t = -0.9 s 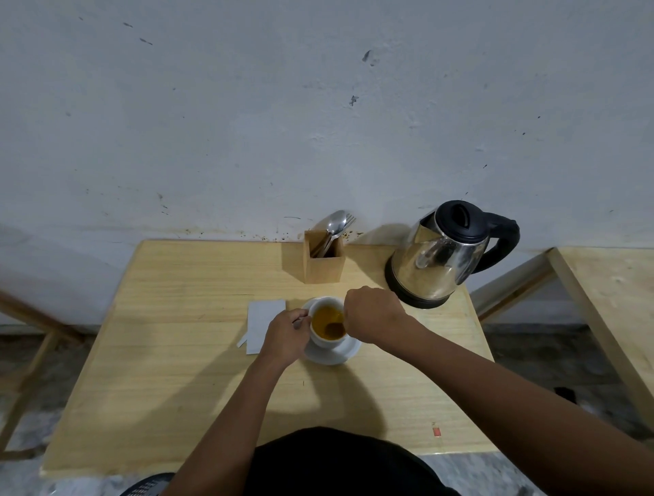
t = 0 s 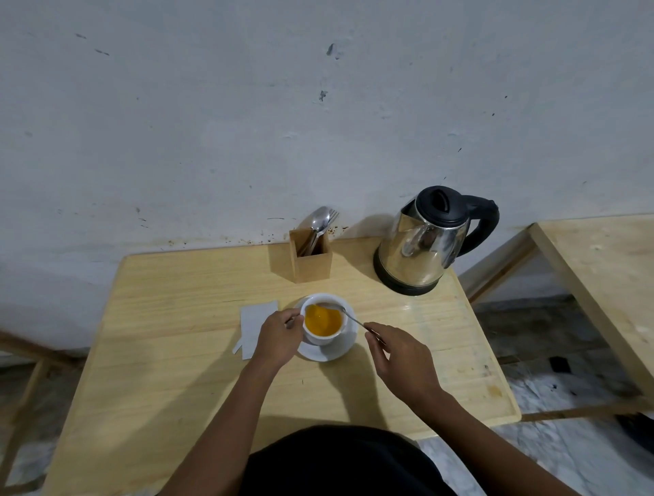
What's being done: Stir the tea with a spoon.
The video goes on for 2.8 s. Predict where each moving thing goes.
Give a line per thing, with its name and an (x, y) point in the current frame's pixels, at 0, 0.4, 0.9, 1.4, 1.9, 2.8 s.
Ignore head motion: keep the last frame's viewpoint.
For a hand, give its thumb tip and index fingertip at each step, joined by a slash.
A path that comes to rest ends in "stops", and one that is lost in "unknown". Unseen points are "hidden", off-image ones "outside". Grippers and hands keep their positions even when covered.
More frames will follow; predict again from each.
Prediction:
metal teaspoon: (353, 319) (353, 316) (352, 309) (356, 310) (380, 318) (372, 323)
right hand: (369, 338)/(365, 327) (367, 332)/(361, 324) (375, 324)/(362, 323) (378, 325)/(365, 328) (391, 328)/(384, 331) (383, 336)/(381, 338)

